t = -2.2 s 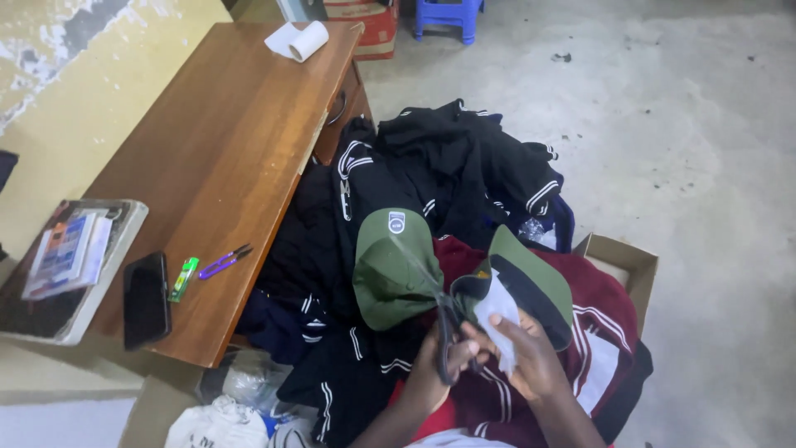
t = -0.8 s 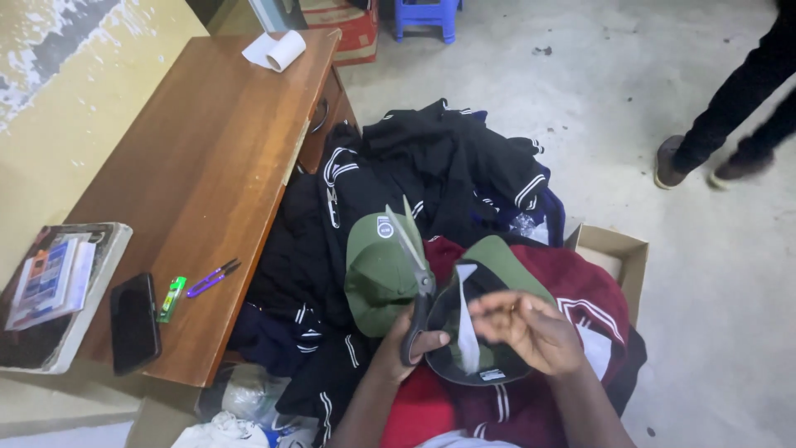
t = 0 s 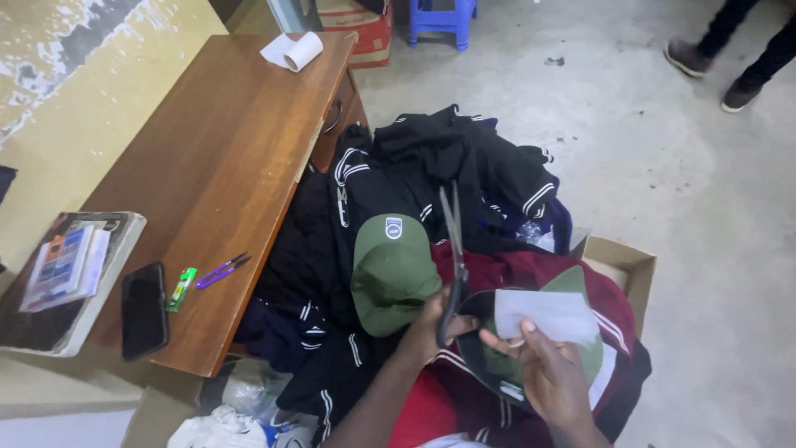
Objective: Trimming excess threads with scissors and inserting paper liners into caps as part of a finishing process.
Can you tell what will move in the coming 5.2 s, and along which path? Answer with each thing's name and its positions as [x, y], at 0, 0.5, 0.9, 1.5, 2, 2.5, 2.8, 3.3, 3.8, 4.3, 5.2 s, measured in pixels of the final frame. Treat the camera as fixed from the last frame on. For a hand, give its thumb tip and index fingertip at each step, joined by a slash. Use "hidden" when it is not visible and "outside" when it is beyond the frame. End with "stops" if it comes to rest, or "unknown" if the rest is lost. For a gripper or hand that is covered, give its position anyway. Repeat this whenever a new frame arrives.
black-handled scissors: [458, 274] [451, 284] [485, 308] [495, 275] [474, 282] [504, 354] [517, 357] [510, 343] [509, 341] [512, 335] [491, 327]
green cap with yellow badge: [529, 342] [551, 317] [554, 310] [563, 360] [543, 324] [522, 317] [528, 317] [523, 313] [520, 315] [514, 311] [498, 296]
white backing paper piece: [545, 316] [546, 279] [537, 275] [548, 288] [561, 253] [573, 253] [585, 254] [589, 267] [573, 290] [572, 308] [541, 319]
left hand: [480, 321]/[467, 305] [466, 319]/[450, 309] [501, 363]/[496, 345] [495, 326]/[487, 295] [489, 341]/[490, 326] [497, 417]/[499, 415] [489, 423]/[500, 420] [497, 408]/[497, 410] [503, 389]/[497, 376] [500, 387]/[485, 367] [488, 370]/[468, 365]
right hand: [527, 322]/[517, 326] [537, 292]/[520, 294] [533, 287]/[514, 296] [539, 303]/[532, 314] [559, 254]/[530, 287] [571, 249]/[532, 283] [583, 252]/[543, 281] [581, 268]/[552, 286] [574, 295]/[550, 304] [572, 313]/[566, 293] [526, 321]/[518, 304]

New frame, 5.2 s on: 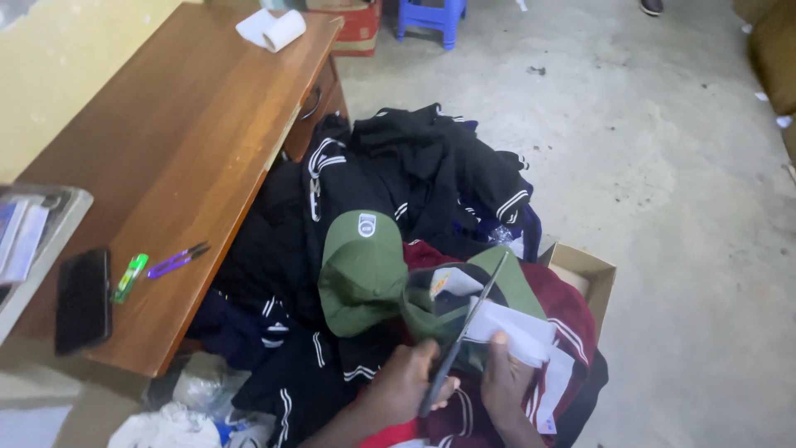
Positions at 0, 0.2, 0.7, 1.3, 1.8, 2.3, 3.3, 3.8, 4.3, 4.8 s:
black-handled scissors: [461, 336] [423, 272] [413, 245] [361, 276] [444, 320] [427, 295] [435, 325] [449, 412] [461, 395] [474, 389]
green cap with yellow badge: [470, 305] [485, 318] [471, 319] [448, 338] [515, 292] [500, 299] [521, 299] [489, 315] [480, 311] [478, 312]
white backing paper piece: [511, 331] [472, 334] [652, 337] hidden hidden hidden hidden hidden hidden hidden
small white backing paper piece: [459, 281] [468, 295] [449, 296] [420, 319] [507, 318] [476, 313] [510, 354] [552, 354] [531, 369] [519, 385]
left hand: [455, 380]/[436, 373] [427, 306]/[416, 291] [431, 292]/[429, 284] [395, 337]/[404, 325] [503, 350]/[494, 331] [465, 329]/[458, 310] [469, 357]/[461, 347] outside/[418, 431] [433, 433]/[423, 416] [433, 417]/[434, 402]
right hand: [497, 332]/[489, 314] [468, 339]/[457, 323] [615, 340]/[628, 347] [603, 368]/[610, 366] [519, 349]/[501, 364] [493, 366]/[502, 380] [513, 358]/[505, 354] [556, 361]/[548, 330] [530, 376]/[527, 344] [518, 385]/[510, 366]

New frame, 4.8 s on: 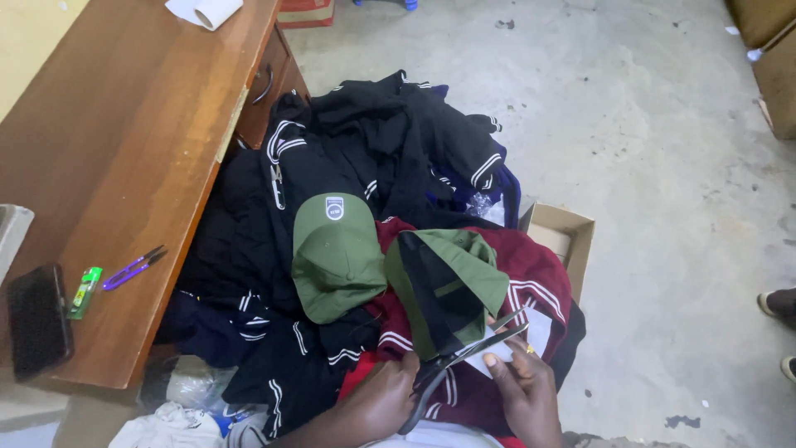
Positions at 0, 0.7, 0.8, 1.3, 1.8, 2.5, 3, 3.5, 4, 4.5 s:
black-handled scissors: [449, 361] [417, 261] [405, 252] [400, 268] [440, 285] [413, 305] [419, 288] [409, 363] [398, 358] [408, 344]
green cap with yellow badge: [444, 286] [468, 248] [465, 247] [458, 260] [467, 253] [466, 270] [467, 268] [469, 261] [463, 261] [455, 264]
small white backing paper piece: [489, 353] [476, 338] [488, 336] [574, 308] hidden hidden hidden hidden hidden hidden
tiny white paper scrap: hidden hidden hidden hidden hidden hidden [443, 307] [444, 284] [438, 291] [433, 302]
left hand: [410, 394]/[410, 379] [435, 296]/[420, 279] [430, 297]/[421, 273] [427, 314]/[418, 287] [462, 322]/[449, 295] [431, 343]/[429, 320] [422, 320]/[408, 304] [396, 412]/[388, 403] [380, 408]/[371, 397] [394, 391]/[380, 388]
right hand: [487, 354]/[480, 335] [477, 332]/[489, 347] [500, 328]/[494, 334] [572, 301]/[574, 313] [517, 282]/[518, 263] [429, 314]/[441, 327] [446, 316]/[438, 322] [448, 290]/[440, 299] [444, 295]/[436, 303] [431, 318]/[423, 317]

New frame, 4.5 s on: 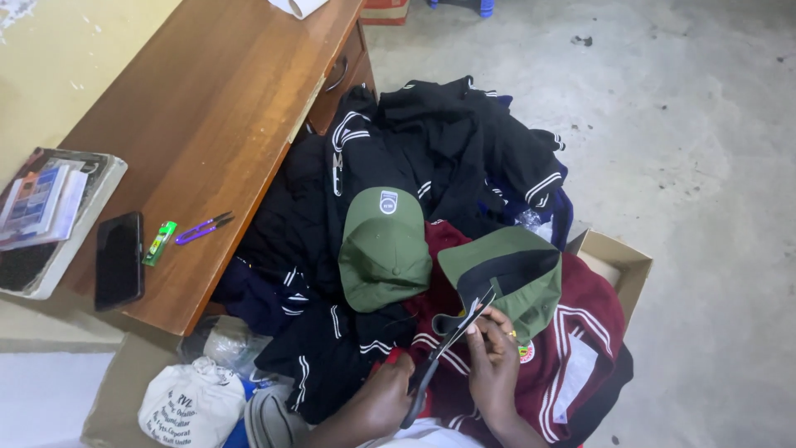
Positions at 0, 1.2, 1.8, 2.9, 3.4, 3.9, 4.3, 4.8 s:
black-handled scissors: [442, 348] [422, 346] [411, 293] [431, 282] [392, 286] [275, 241] [200, 227] [329, 262]
green cap with yellow badge: [504, 277] [493, 285] [488, 294] [510, 334] [470, 347] [374, 239] [148, 133] [148, 133]
green cap with white logo: [383, 248] [383, 248] [383, 248] [383, 248] [383, 248] [381, 250] [379, 251] [462, 271]
tiny white paper scrap: [475, 311] [452, 322] [658, 339] hidden hidden hidden hidden hidden
left hand: [421, 392]/[408, 386] [418, 391]/[414, 399] [432, 318]/[421, 294] [456, 339]/[467, 321] [421, 328]/[416, 295] [317, 254]/[313, 262] [239, 201]/[237, 202] [369, 287]/[356, 275]
right hand: [471, 327]/[463, 325] [457, 338]/[452, 329] [644, 348]/[630, 337] [495, 410]/[492, 333] [522, 292]/[503, 292] [469, 283]/[470, 268] [389, 332]/[377, 291] [513, 251]/[500, 247]

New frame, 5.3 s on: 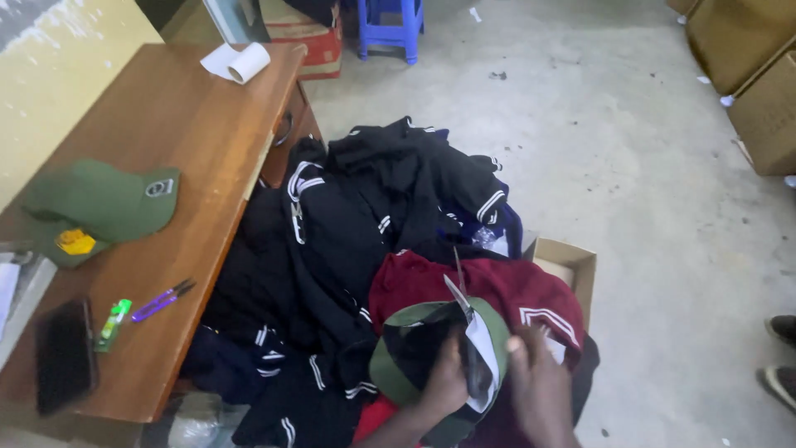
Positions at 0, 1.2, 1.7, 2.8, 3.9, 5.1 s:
black-handled scissors: [471, 321] [473, 294] [468, 296] [472, 328] [480, 311] [451, 422]
green cap with white logo: [435, 367] [457, 346] [426, 353] [456, 348] [471, 305] [484, 288]
large white backing paper sheet: [481, 358] [545, 327] [510, 336] [546, 342] [531, 319] [536, 344]
left hand: [485, 357]/[476, 326] [500, 335]/[481, 328] [488, 335]/[473, 318] [502, 385]/[495, 363] [498, 335]/[479, 311] outside
right hand: [510, 341]/[519, 331] [546, 344]/[566, 328] [497, 368]/[506, 354] [536, 348]/[526, 354] [530, 317]/[522, 322] [538, 335]/[530, 332]

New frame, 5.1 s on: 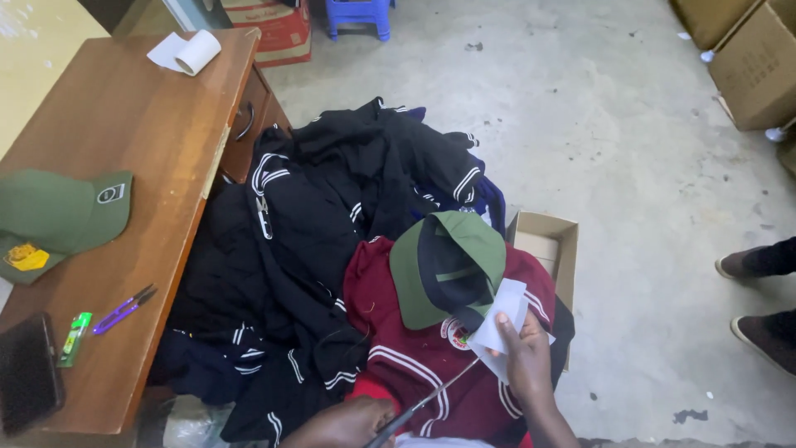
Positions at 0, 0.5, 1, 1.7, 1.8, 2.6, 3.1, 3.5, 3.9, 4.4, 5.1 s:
black-handled scissors: [417, 406] [442, 376] [445, 379] [420, 360] [420, 358] [378, 406] [368, 413] [377, 406] [378, 399] [379, 392] [389, 397]
green cap with white logo: [448, 270] [452, 279] [452, 294] [448, 285] [448, 284] [362, 319] [353, 332] [353, 336] [368, 334] [371, 340] [395, 327]
large white backing paper sheet: [500, 324] [500, 338] [496, 355] [478, 354] [478, 353] [438, 319] [430, 327] [434, 333] [453, 335] [463, 360] [472, 350]
left hand: [391, 442]/[380, 437] [420, 414]/[412, 403] [423, 419]/[421, 411] [377, 383]/[381, 372] [376, 384]/[379, 372] outside/[344, 447] outside outside outside/[335, 446] [320, 431]/[330, 413] [353, 440]/[351, 422]
right hand: [501, 315]/[495, 311] [494, 339]/[498, 329] [486, 365]/[488, 360] [517, 329]/[484, 324] [501, 331]/[486, 328] [427, 365]/[420, 362] [416, 376]/[413, 361] [415, 385]/[415, 375] [440, 381]/[438, 376] [500, 319]/[447, 326] [475, 348]/[468, 322]

